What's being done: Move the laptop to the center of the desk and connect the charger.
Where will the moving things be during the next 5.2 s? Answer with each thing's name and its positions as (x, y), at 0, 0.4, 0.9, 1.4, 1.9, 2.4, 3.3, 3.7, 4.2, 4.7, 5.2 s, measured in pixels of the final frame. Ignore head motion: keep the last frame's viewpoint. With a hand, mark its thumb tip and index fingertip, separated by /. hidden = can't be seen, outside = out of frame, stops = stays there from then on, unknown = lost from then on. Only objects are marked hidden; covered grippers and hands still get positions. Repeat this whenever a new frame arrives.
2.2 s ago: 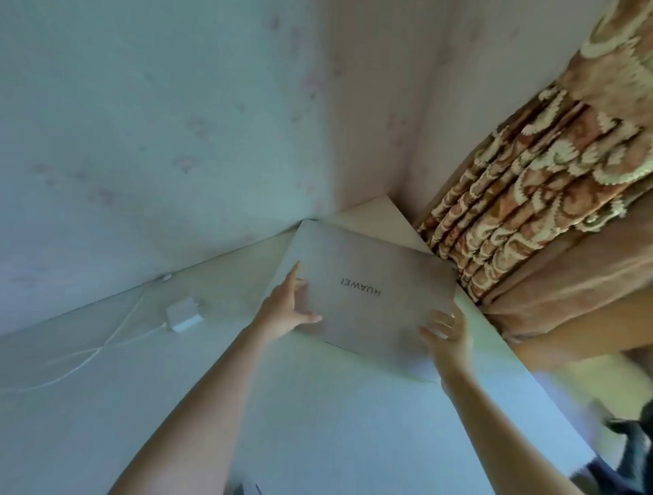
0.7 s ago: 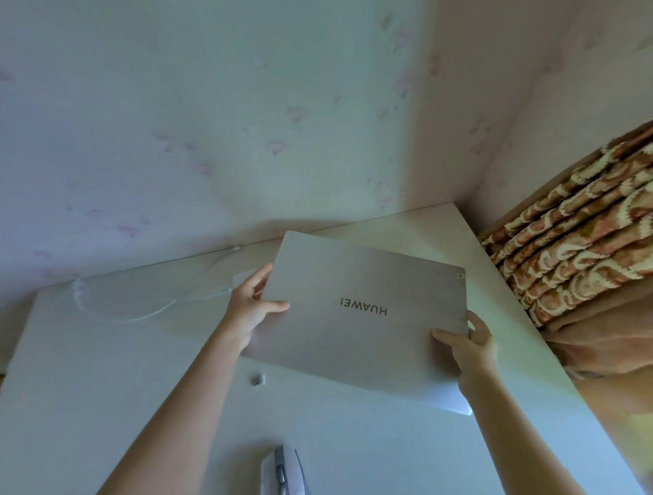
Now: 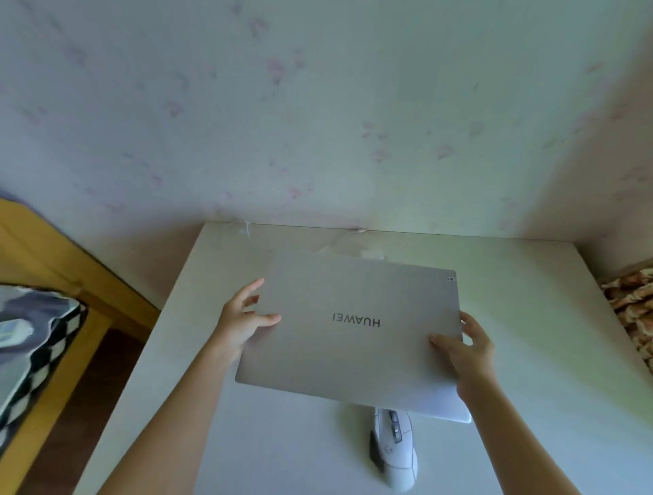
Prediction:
silver Huawei laptop: (356, 327) (275, 357) (226, 403) (230, 407) stops
white charger with cable: (372, 255) (372, 255) (372, 255) (372, 255) (372, 255) (372, 255) (315, 273) (296, 270) (299, 272) (250, 270) (2, 332)
left hand: (281, 322)/(266, 281) (194, 354)/(187, 311) (142, 399)/(138, 360) (146, 403)/(142, 365) (195, 392)/(201, 358) (240, 368)/(248, 348) (237, 351)/(245, 328) (242, 308)/(240, 298) (284, 280)/(283, 274) (223, 268)/(226, 274) outside
right hand: (433, 339)/(447, 313) (347, 370)/(365, 342) (288, 411)/(315, 379) (289, 419)/(318, 386) (257, 401)/(282, 368) (326, 298)/(344, 271) (308, 296)/(304, 285) (295, 285)/(316, 266) (295, 282)/(305, 263) (248, 282)/(255, 250) outside/(19, 304)

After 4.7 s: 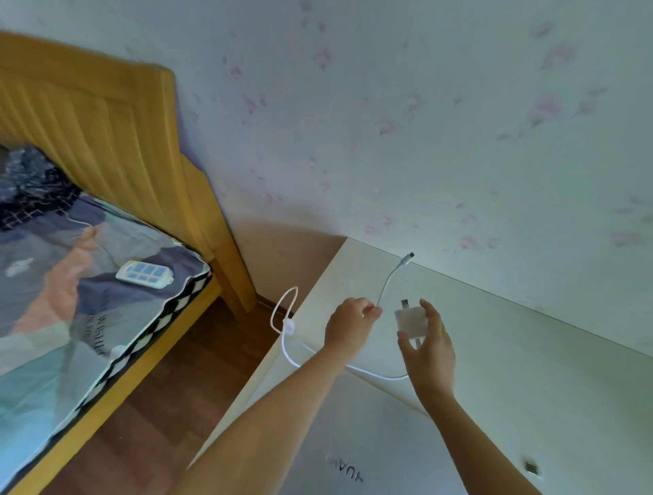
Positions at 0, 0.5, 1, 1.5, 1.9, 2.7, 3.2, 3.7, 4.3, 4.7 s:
white charger with cable: (410, 322) (200, 308) (73, 308) (143, 272) (159, 285) (156, 285) (153, 285) (125, 265) (93, 268) (113, 276)
left hand: (378, 307)/(374, 311) (166, 306)/(176, 308) (70, 315)/(63, 312) (104, 295)/(108, 275) (131, 304)/(138, 282) (139, 293)/(149, 283) (136, 288)/(142, 275) (121, 260)/(128, 253) (177, 304)/(192, 294) (250, 349)/(257, 340)
right hand: (402, 334)/(421, 302) (183, 321)/(210, 285) (49, 329)/(70, 301) (127, 279)/(137, 269) (144, 279)/(157, 275) (151, 280)/(158, 282) (146, 284)/(158, 283) (137, 280)/(156, 269) (194, 327)/(216, 308) (258, 372)/(287, 358)

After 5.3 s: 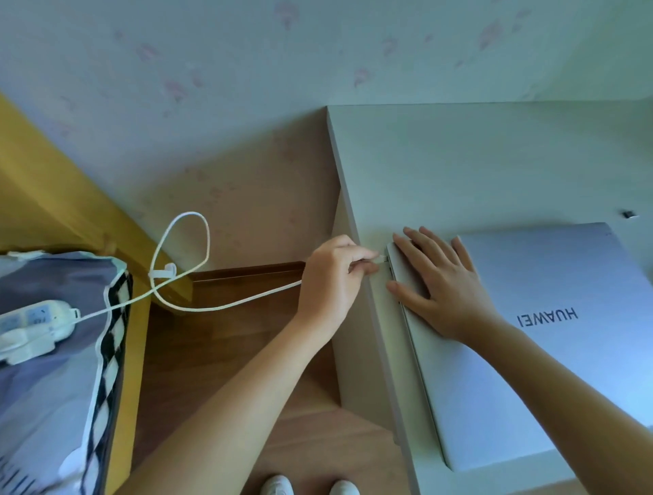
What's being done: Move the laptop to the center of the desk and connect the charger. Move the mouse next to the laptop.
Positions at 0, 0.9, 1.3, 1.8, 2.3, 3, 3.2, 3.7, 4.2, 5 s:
silver Huawei laptop: (541, 325) (541, 325) (541, 325) (541, 325) (541, 325) (541, 325) (541, 325) (541, 325) (550, 307) (532, 325)
white charger with cable: (29, 344) (35, 341) (33, 343) (374, 247) stops
small USB receiver: (629, 214) (629, 214) (629, 214) (629, 214) (629, 214) (631, 235) (632, 241) (649, 244) (647, 246) (631, 256)
left hand: (372, 265)/(374, 252) (376, 258)/(380, 248) (386, 253)/(397, 224) (475, 286)/(454, 252) (615, 264)/(596, 232) (626, 243)/(624, 224) (628, 250)/(618, 234) (624, 207)/(616, 232) (631, 202)/(625, 229) (619, 263)/(619, 237)
right hand: (392, 280)/(397, 234) (390, 281)/(395, 233) (397, 276)/(406, 227) (499, 274)/(496, 251) (631, 236)/(640, 218) (636, 243)/(620, 229) (643, 247)/(633, 231) outside outside (619, 295)/(615, 262)

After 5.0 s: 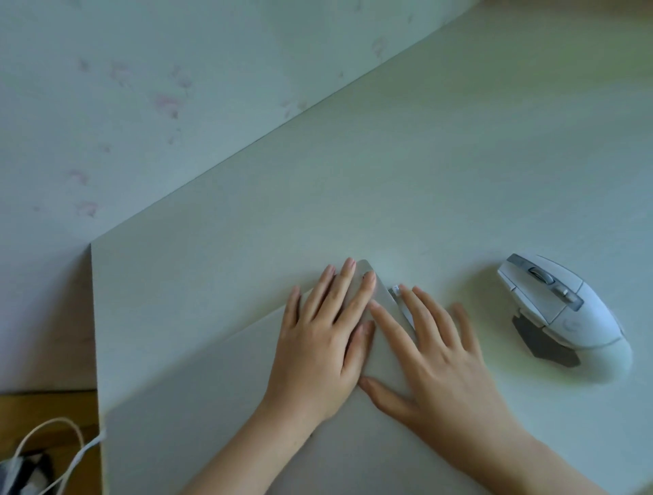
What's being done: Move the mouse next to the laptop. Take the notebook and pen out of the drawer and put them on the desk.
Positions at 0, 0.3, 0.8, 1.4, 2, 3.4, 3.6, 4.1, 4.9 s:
white wireless mouse: (564, 316) (564, 316) (564, 316) (534, 293) (470, 329) (448, 305) (457, 313) stops
left hand: (366, 319)/(370, 276) (364, 320)/(370, 278) (366, 320)/(371, 280) (360, 387)/(359, 318) (467, 308)/(446, 251) (379, 369)/(370, 331) (332, 484)/(318, 403) unknown
right hand: (363, 373)/(379, 308) (361, 373)/(379, 308) (365, 374)/(380, 309) (506, 320)/(512, 273) (471, 314)/(421, 313) (439, 352)/(439, 290) outside/(462, 360) unknown

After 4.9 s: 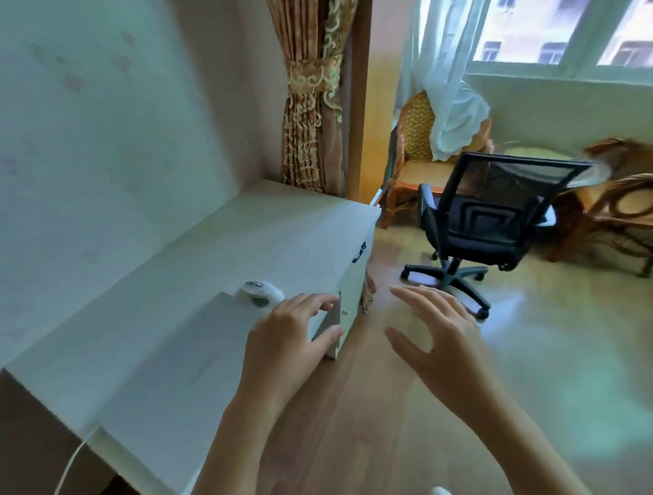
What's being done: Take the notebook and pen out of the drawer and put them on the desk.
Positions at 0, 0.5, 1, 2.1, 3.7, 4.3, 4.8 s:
left hand: (345, 328)/(340, 298) (596, 303)/(595, 273) outside outside outside unknown
right hand: (387, 329)/(391, 289) outside/(649, 286) outside outside outside unknown

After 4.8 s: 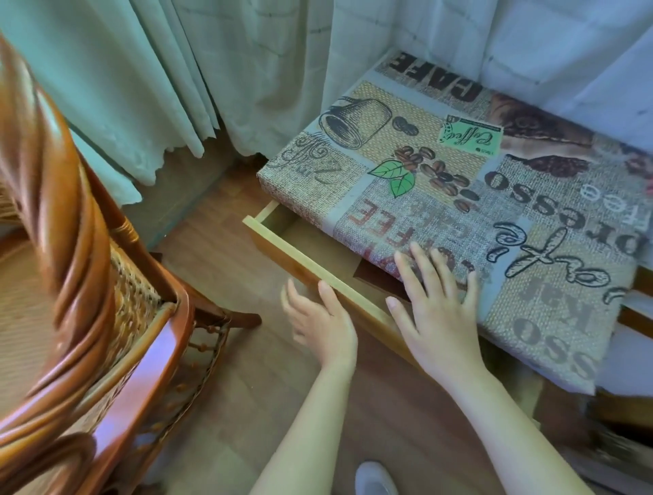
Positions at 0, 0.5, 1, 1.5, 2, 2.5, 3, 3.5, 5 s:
wooden drawer: (367, 301) (377, 310) (357, 338) stops
brown notebook with pen: (377, 278) (377, 278) (377, 278) (377, 278) (371, 293) (374, 295) (366, 307) (358, 304) (328, 350)
left hand: (321, 282)/(293, 279) (376, 302)/(368, 266) (336, 326)/(351, 279) (355, 320)/(357, 268) (369, 331)/(360, 269) (367, 308)/(354, 263) (347, 314)/(344, 265) (338, 309)/(344, 262) (308, 329)/(322, 282)
right hand: (394, 297)/(404, 255) (386, 304)/(408, 262) (382, 306)/(409, 265) (379, 325)/(415, 291) (378, 344)/(419, 317) (383, 337)/(410, 314) (400, 335)/(416, 327) (408, 321)/(410, 320) (421, 340)/(411, 336)

